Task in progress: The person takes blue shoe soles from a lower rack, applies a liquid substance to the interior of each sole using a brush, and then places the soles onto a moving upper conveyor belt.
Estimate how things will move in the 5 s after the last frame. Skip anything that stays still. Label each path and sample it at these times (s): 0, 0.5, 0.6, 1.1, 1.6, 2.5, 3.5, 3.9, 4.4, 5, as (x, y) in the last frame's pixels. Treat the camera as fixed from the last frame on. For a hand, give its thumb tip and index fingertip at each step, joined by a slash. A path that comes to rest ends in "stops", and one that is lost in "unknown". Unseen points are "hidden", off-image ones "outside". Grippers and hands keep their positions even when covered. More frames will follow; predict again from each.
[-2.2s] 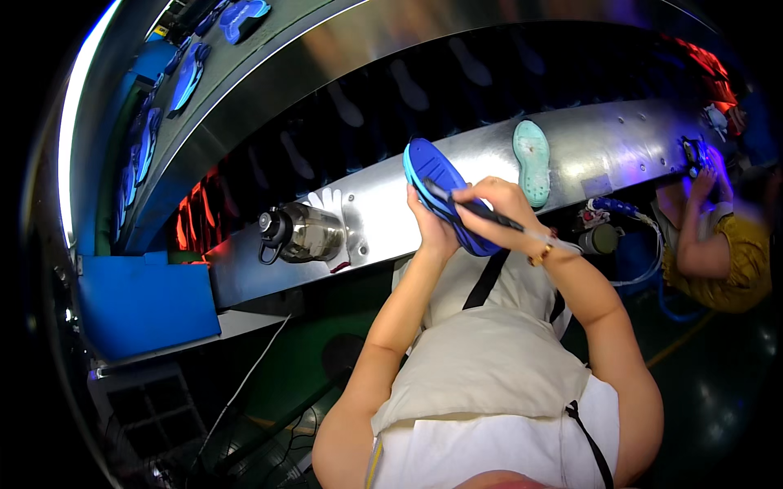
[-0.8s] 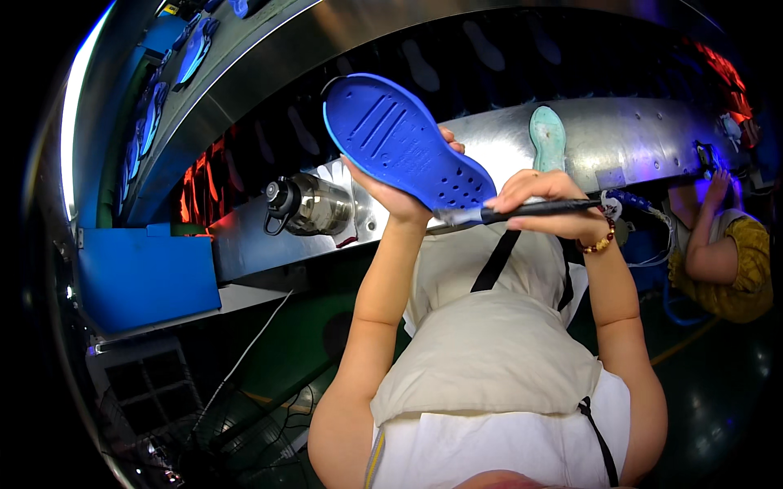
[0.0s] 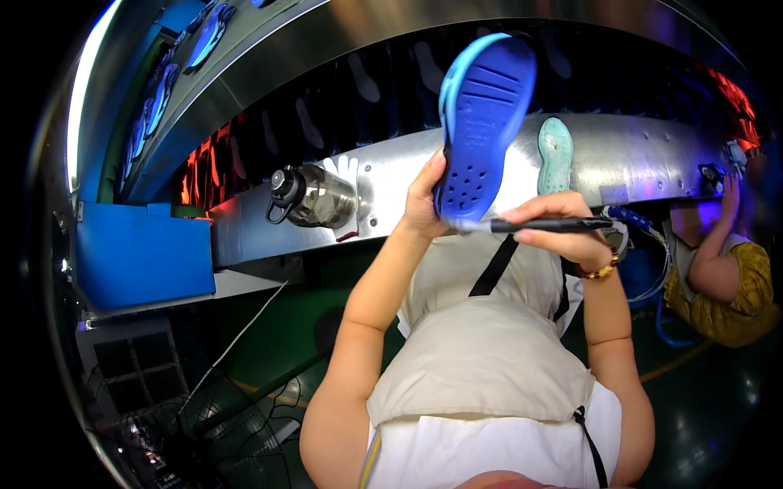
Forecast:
black-handled brush: (532, 225) (555, 231) (557, 240) (551, 205) (522, 182) (521, 245) (517, 218) (515, 258) (526, 232) (519, 194)
blue shoe sole: (483, 128) (511, 205) (505, 216) (479, 188) (466, 189) (431, 164) (447, 121) (462, 134) (492, 193) (477, 168)
left hand: (434, 151)/(477, 144) (481, 184)/(500, 194) (488, 198)/(498, 205) (428, 160)/(463, 175) (414, 155)/(483, 155) (364, 132)/(445, 117) (405, 133)/(450, 115) (412, 132)/(463, 128) (468, 173)/(485, 180) (444, 150)/(478, 156)
right hand: (519, 240)/(509, 220) (544, 251)/(535, 237) (549, 260)/(535, 249) (546, 221)/(537, 204) (510, 184)/(506, 176) (520, 248)/(510, 234) (509, 217)/(502, 201) (504, 265)/(496, 251) (524, 244)/(510, 236) (519, 190)/(508, 188)

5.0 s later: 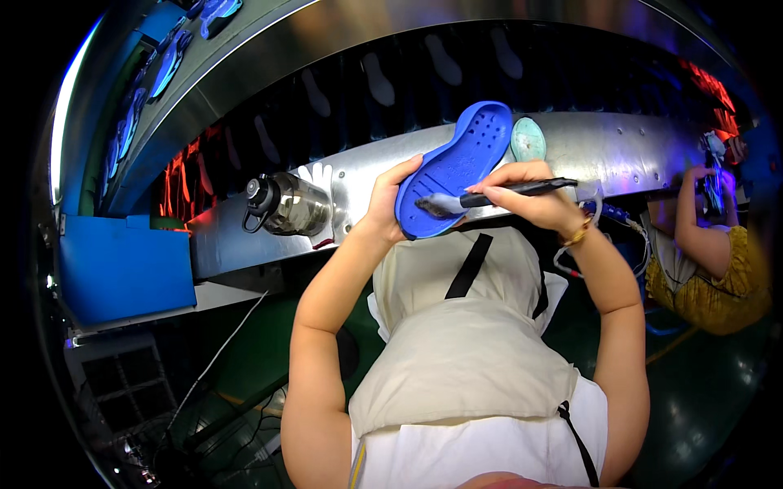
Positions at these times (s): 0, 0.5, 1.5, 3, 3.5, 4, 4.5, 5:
black-handled brush: (495, 196) (507, 160) (547, 181) (589, 165) (524, 141) (522, 220) (534, 164) (537, 202)
blue shoe sole: (454, 171) (447, 164) outside stops
blue shoe sole: hidden hidden outside (460, 155) (487, 183) (454, 173) (479, 174) (454, 151)
left hand: (420, 156)/(454, 159) (418, 157)/(450, 157) outside (429, 145)/(480, 137) (438, 166)/(501, 161) (404, 161)/(468, 151) (421, 150)/(494, 144) (389, 141)/(476, 126)
right hand: (495, 192)/(484, 190) (497, 150)/(495, 145) (563, 173)/(549, 174) (591, 170)/(589, 156) (519, 142)/(513, 134) (511, 226)/(502, 213) (523, 170)/(513, 159) (523, 214)/(515, 200)

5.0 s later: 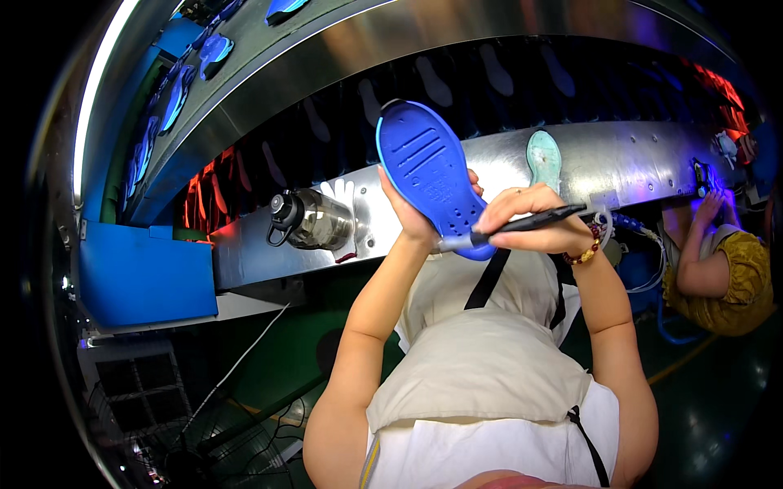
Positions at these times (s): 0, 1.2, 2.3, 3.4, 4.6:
black-handled brush: (511, 226) (513, 211) (542, 237) (508, 246) (497, 228)
blue shoe sole: (433, 178) (483, 149) (450, 204) (423, 182) (429, 126)
left hand: (373, 169)/(455, 153) (428, 163)/(467, 159) (373, 174)/(425, 176) (367, 161)/(437, 145) (386, 140)/(432, 121)
right hand: (498, 239)/(490, 226) (505, 233)/(495, 220) (539, 249)/(529, 231) (502, 257)/(494, 242) (488, 242)/(483, 230)

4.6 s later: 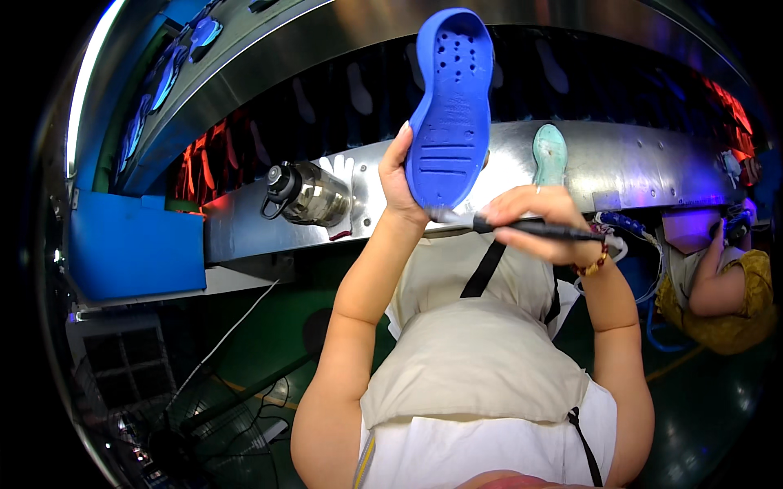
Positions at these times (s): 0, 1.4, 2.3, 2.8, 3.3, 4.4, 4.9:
black-handled brush: (514, 225) (509, 173) (494, 174) (536, 157) (514, 206) (607, 175) (607, 189)
blue shoe sole: (450, 112) (487, 177) (467, 168) (460, 157) (465, 163) outside outside
left hand: (404, 124)/(453, 108) (467, 167)/(487, 172) (449, 155)/(471, 153) (426, 154)/(461, 150) (425, 160)/(459, 154) outside outside
right hand: (504, 239)/(500, 226) (490, 162)/(496, 179) (479, 171)/(485, 155) (541, 140)/(520, 150) (519, 191)/(507, 201) (629, 172)/(611, 169) (626, 187)/(610, 185)

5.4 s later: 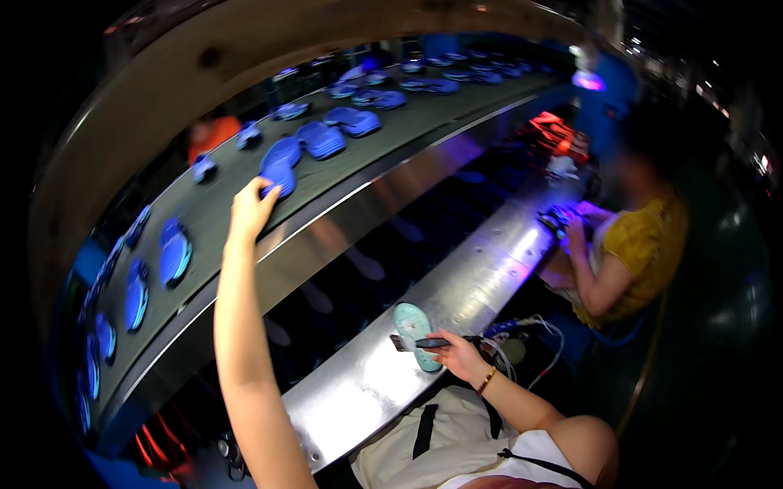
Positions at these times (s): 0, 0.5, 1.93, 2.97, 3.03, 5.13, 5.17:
black-handled brush: (428, 344) (438, 324) (367, 348) (381, 391) (385, 395) (407, 390) (408, 391)
blue shoe sole: (280, 166) (266, 262) (364, 390) (344, 394) (342, 398) (369, 401) (370, 401)
left hand: (275, 190)/(266, 186) (248, 309)/(241, 287) (317, 389)/(360, 361) (294, 395)/(341, 368) (292, 398)/(344, 372) (341, 397)/(368, 393) (340, 397)/(365, 393)
right hand: (443, 331)/(428, 336) (438, 327)/(433, 318) (365, 349)/(358, 345) (374, 394)/(365, 389) (379, 406)/(369, 401) (411, 405)/(398, 398) (414, 407)/(400, 401)

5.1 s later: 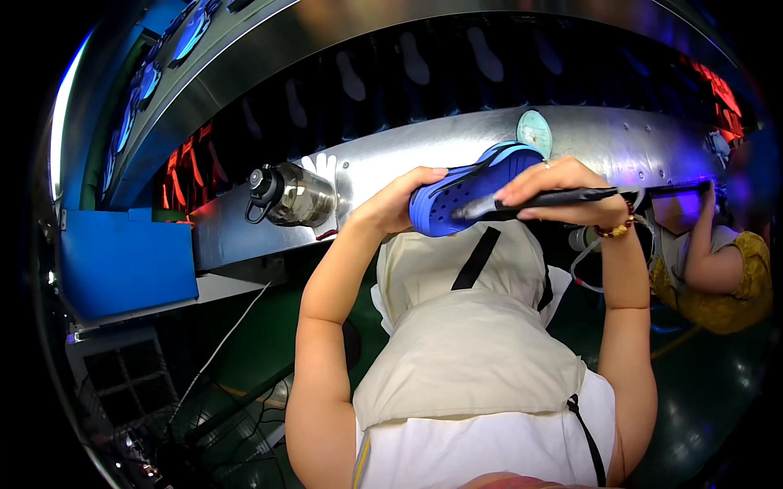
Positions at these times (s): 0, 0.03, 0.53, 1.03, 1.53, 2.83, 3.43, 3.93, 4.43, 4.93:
black-handled brush: (532, 200) (531, 202) (532, 217) (490, 215) (509, 224) (502, 209) (519, 234) (533, 203) (520, 161) (556, 171)
blue shoe sole: (475, 189) (475, 190) (447, 176) (440, 179) (420, 166) (439, 118) (482, 189) (471, 197) (463, 174) (423, 56)
left hand: (444, 168)/(473, 182) (442, 168)/(468, 181) (374, 143)/(419, 154) (389, 149)/(453, 145) (356, 140)/(429, 125) (392, 125)/(439, 110) (456, 167)/(479, 173) (454, 177)/(467, 181) (430, 166)/(460, 167) (357, 70)/(409, 44)
right hand: (525, 221)/(515, 204) (525, 226)/(515, 209) (525, 230)/(513, 211) (477, 214)/(472, 204) (490, 229)/(480, 213) (492, 212)/(484, 198) (510, 245)/(499, 234) (526, 218)/(515, 207) (513, 156)/(510, 152) (567, 168)/(556, 165)

